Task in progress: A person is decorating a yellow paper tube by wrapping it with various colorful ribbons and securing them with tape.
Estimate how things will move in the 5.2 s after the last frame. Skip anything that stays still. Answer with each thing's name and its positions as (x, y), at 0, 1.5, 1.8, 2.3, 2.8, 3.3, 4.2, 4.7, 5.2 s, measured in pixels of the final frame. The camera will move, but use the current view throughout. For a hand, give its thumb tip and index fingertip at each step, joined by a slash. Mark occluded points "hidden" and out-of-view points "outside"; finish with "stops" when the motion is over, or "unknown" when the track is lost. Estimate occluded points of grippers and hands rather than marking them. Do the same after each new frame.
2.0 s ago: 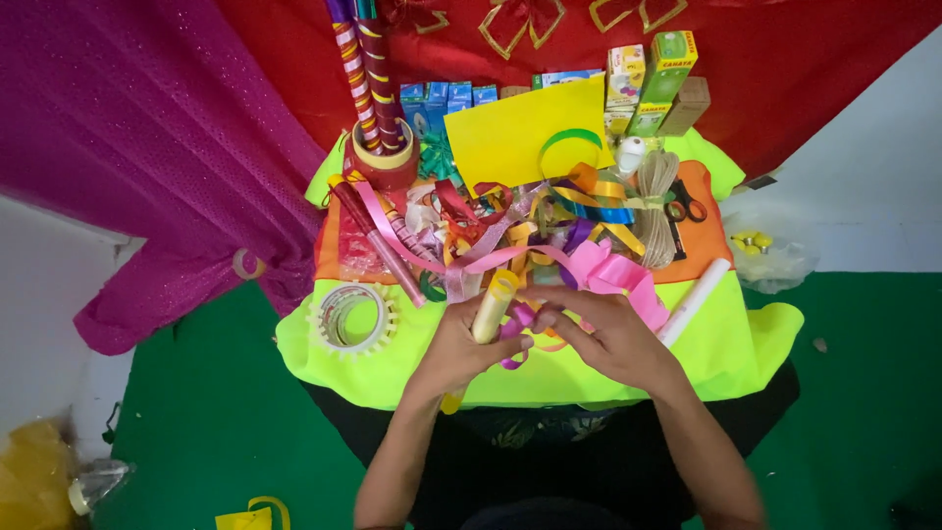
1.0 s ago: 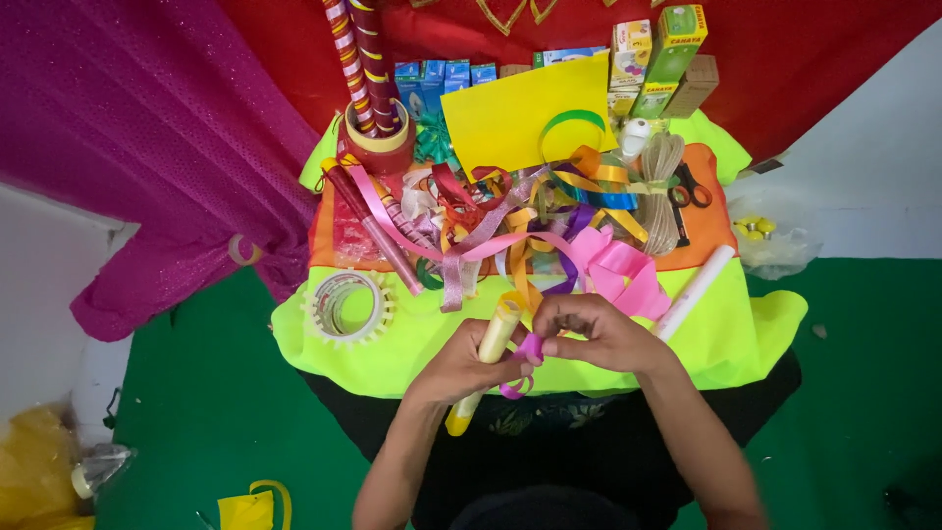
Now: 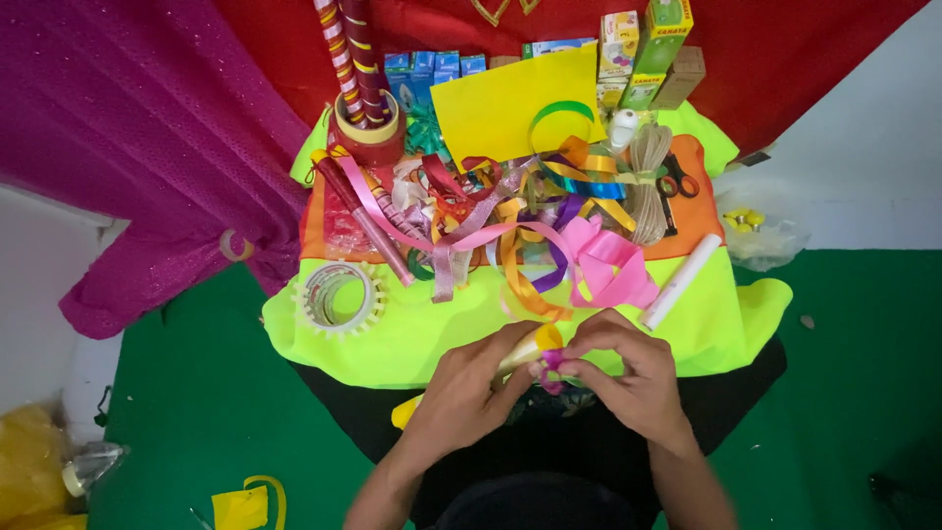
yellow paper tube: (477, 377) (487, 380) (475, 388) (476, 388) (477, 391) (490, 397) (481, 398) stops
left hand: (530, 375)/(537, 327) (554, 413)/(545, 371) (560, 404)/(551, 358) (563, 398)/(553, 356) (565, 397)/(552, 362) (563, 394)/(550, 360) (557, 385)/(547, 362) stops
right hand: (563, 371)/(569, 359) (551, 419)/(562, 407) (563, 404)/(571, 399) (569, 396)/(571, 391) (569, 392)/(571, 392) (564, 382)/(569, 372) stops

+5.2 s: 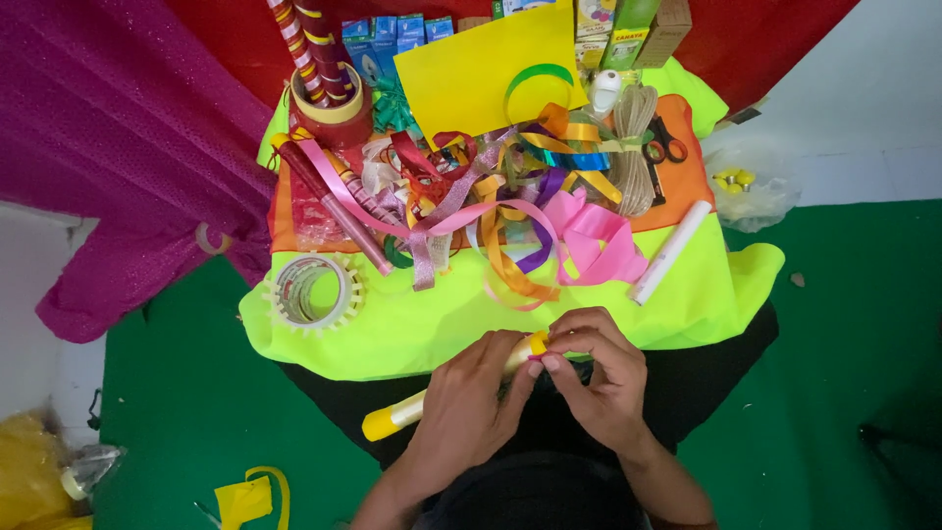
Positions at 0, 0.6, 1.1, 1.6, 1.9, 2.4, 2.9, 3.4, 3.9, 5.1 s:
yellow paper tube: (456, 386) (424, 392) (354, 428) (339, 422) (344, 423) (341, 419) (378, 410) (383, 411) (383, 414) (389, 404)
curly magenta ribbon: (536, 359) (502, 360) (447, 375) (427, 373) (434, 374) (435, 370) (469, 370) (474, 372) (472, 372) (476, 379)
small piece of tape: hidden hidden hidden (273, 281) (272, 285) (247, 272) (461, 357) (471, 355) (468, 355) hidden
left hand: (538, 369)/(528, 343) (500, 370)/(491, 338) (413, 387)/(406, 377) (395, 381)/(390, 370) (398, 383)/(392, 371) (402, 379)/(390, 363) (455, 367)/(440, 350) (465, 369)/(449, 355) (468, 368)/(449, 358) (472, 368)/(455, 347)
right hand: (543, 363)/(547, 355) (513, 362)/(511, 349) (263, 278)/(269, 275) (269, 270)/(274, 272) (274, 273)/(273, 276) (260, 279)/(262, 269) (479, 362)/(462, 352) (485, 362)/(480, 351) (481, 361)/(476, 351) (484, 362)/(478, 316)

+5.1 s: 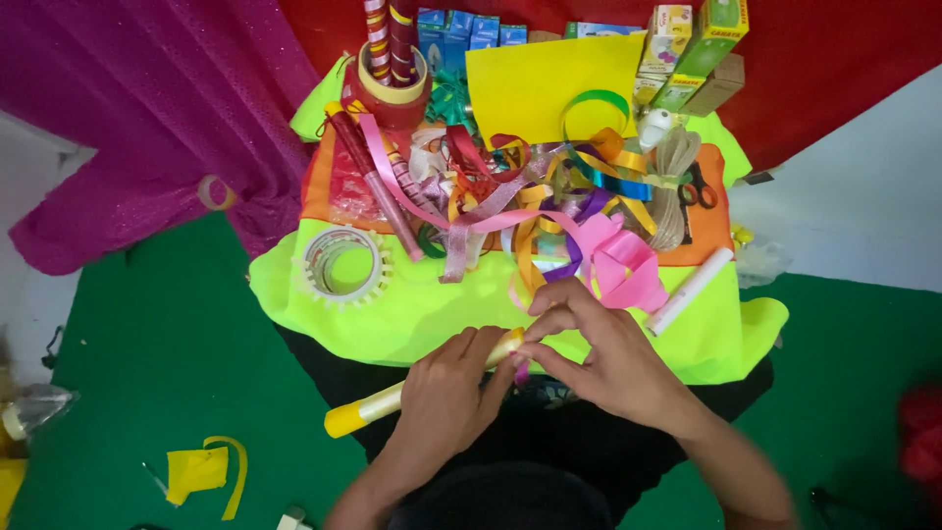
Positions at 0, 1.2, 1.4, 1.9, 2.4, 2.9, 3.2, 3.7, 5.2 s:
yellow paper tube: (428, 383) (434, 370) (438, 369) (439, 374) (439, 373) (443, 373) (440, 374) (441, 372) (443, 365)
curly magenta ribbon: (521, 371) (522, 365) (525, 365) (525, 366) (523, 358) (516, 319) (513, 318) (515, 315) (531, 363)
left hand: (516, 360)/(501, 337) (514, 340)/(498, 310) (521, 342)/(503, 312) (519, 346)/(505, 317) (516, 345)/(501, 318) (519, 350)/(507, 319) (522, 347)/(503, 316) (527, 341)/(507, 318) (519, 344)/(511, 316)
right hand: (533, 355)/(536, 310) (521, 330)/(527, 328) (524, 322)/(535, 325) (523, 336)/(528, 338) (528, 339)/(530, 329) (526, 330)/(534, 332) (529, 337)/(531, 330) (546, 325)/(539, 328) (520, 326)/(536, 328)

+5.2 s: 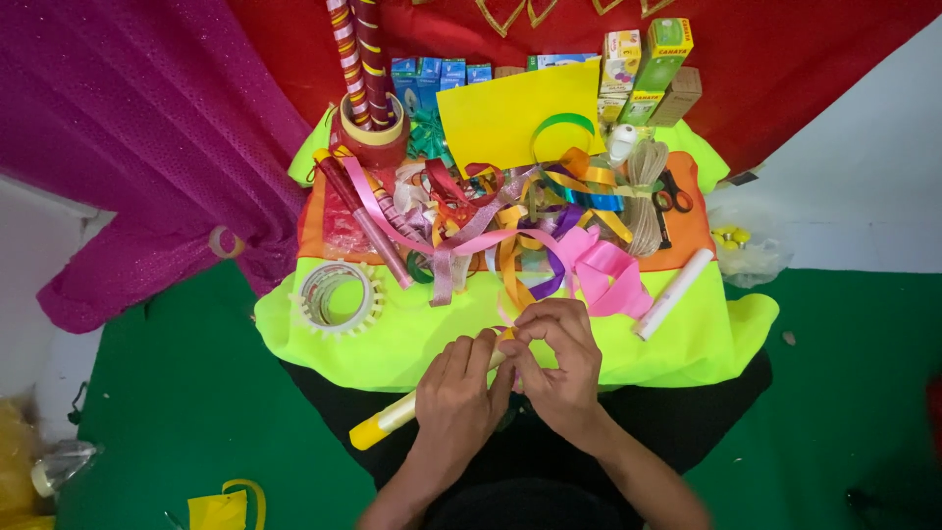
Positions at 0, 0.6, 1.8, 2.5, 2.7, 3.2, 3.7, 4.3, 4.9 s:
yellow paper tube: (434, 387) (429, 389) (431, 387) (431, 387) (430, 387) (431, 389) (439, 385) (464, 404) (469, 411)
left hand: (506, 361)/(494, 335) (506, 353)/(487, 331) (502, 356)/(489, 331) (505, 352)/(492, 330) (506, 353)/(491, 330) (503, 356)/(487, 333) (506, 363)/(495, 340) (483, 359)/(502, 374) (474, 372)/(512, 372)
right hand: (503, 343)/(518, 344) (507, 350)/(511, 342) (506, 355)/(511, 344) (510, 354)/(513, 343) (510, 352)/(513, 341) (518, 352)/(515, 340) (512, 355)/(513, 334) (508, 384)/(522, 376) (507, 386)/(512, 372)

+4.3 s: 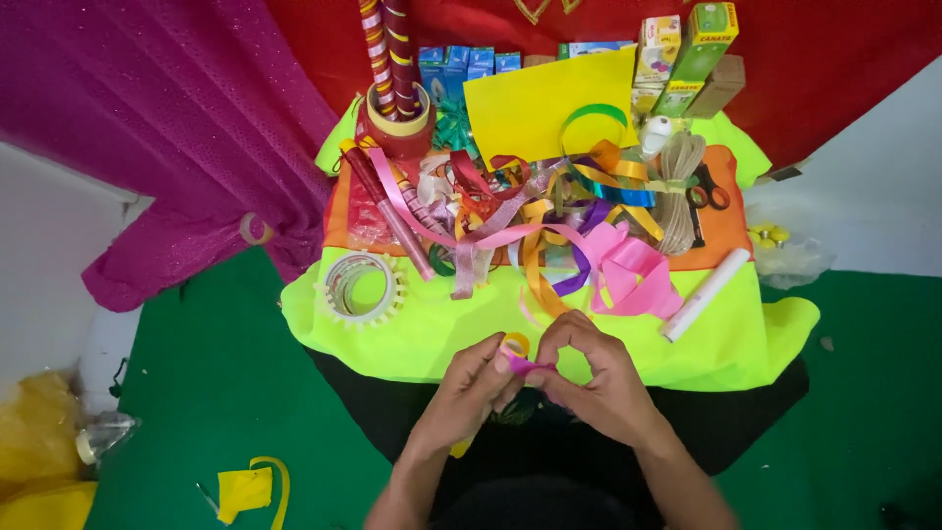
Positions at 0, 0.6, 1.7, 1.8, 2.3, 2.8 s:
yellow paper tube: (487, 397) (492, 406) (499, 382) (501, 381) (503, 372) (494, 376)
left hand: (508, 353)/(527, 370) (499, 366)/(538, 369) (506, 376)/(502, 341) (501, 378)/(508, 341) (503, 377)/(501, 329) (510, 376)/(492, 335)
right hand: (533, 380)/(547, 373) (532, 382)/(538, 368) (517, 387)/(526, 371) (517, 387)/(528, 373) (506, 371)/(525, 364) (507, 381)/(522, 370)

